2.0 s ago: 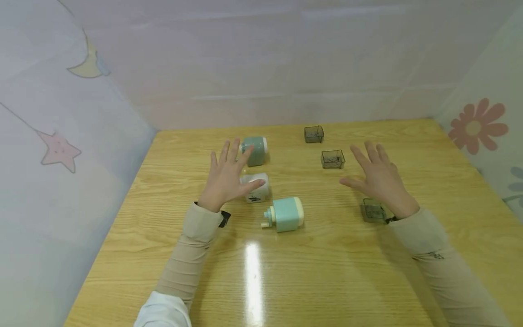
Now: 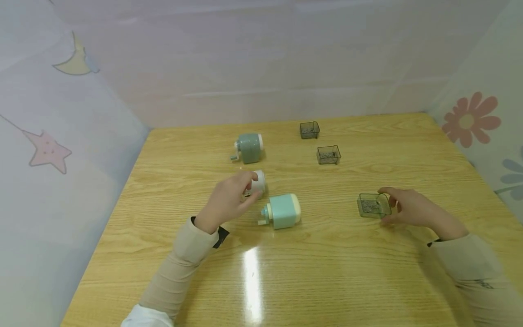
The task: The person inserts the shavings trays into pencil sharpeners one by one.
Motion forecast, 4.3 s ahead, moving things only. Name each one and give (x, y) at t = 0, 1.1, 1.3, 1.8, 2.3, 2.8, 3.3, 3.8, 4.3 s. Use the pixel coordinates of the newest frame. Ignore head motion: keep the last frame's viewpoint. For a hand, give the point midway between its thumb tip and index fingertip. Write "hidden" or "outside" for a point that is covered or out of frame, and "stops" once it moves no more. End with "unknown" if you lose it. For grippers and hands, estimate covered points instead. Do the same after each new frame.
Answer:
clear greenish shavings tray: (373, 205) (369, 205) (366, 206) (360, 206) (352, 207) (345, 207) (340, 208) (335, 208) (330, 209)
left hand: (264, 188) (283, 210) stops
right hand: (385, 208) (381, 207) (378, 207) (371, 207) (364, 208) (357, 208) (351, 209) (346, 210) (340, 210)

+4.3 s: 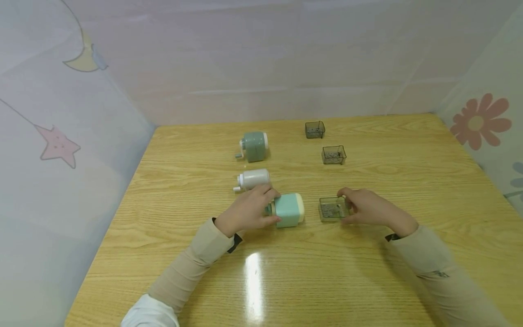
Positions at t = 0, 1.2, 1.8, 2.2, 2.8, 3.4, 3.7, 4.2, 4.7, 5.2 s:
clear greenish shavings tray: (334, 209) (321, 211) (315, 211) (312, 211) (310, 210) (309, 210) (312, 210) (314, 210) (312, 210) (309, 211)
right hand: (344, 211) (332, 211) (326, 213) (323, 213) (319, 213) (318, 213) (321, 213) (325, 212) (322, 212) (317, 212)

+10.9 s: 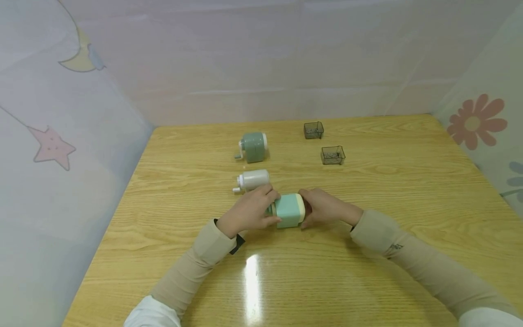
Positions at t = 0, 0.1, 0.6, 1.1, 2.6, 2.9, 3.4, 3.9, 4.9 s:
left hand: (286, 211) (285, 211) (286, 211) (285, 202) (253, 176) (256, 176) (259, 178) stops
right hand: (304, 216) (303, 216) (303, 216) (309, 203) (340, 171) (346, 162) (348, 156) (345, 155) (335, 157)

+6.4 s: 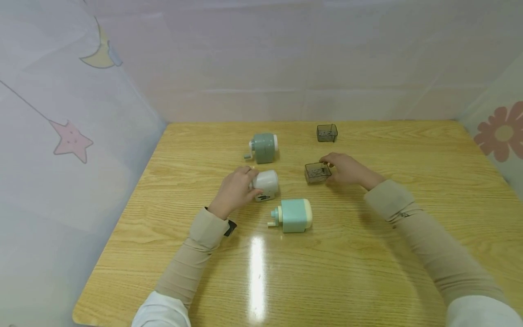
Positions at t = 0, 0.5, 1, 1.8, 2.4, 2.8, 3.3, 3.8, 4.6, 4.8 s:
clear smoky gray shavings tray: (318, 173) (312, 175) (305, 177) (294, 181) (289, 183) (286, 184) (284, 185) stops

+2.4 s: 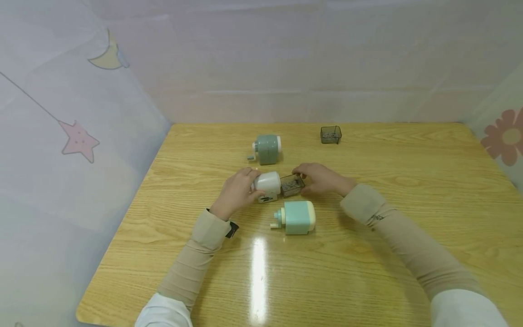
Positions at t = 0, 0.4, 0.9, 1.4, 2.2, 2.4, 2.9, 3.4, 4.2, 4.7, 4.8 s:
right hand: (303, 183) (299, 183) (296, 184) (293, 184) (291, 187) (291, 188) (290, 188) (288, 189) stops

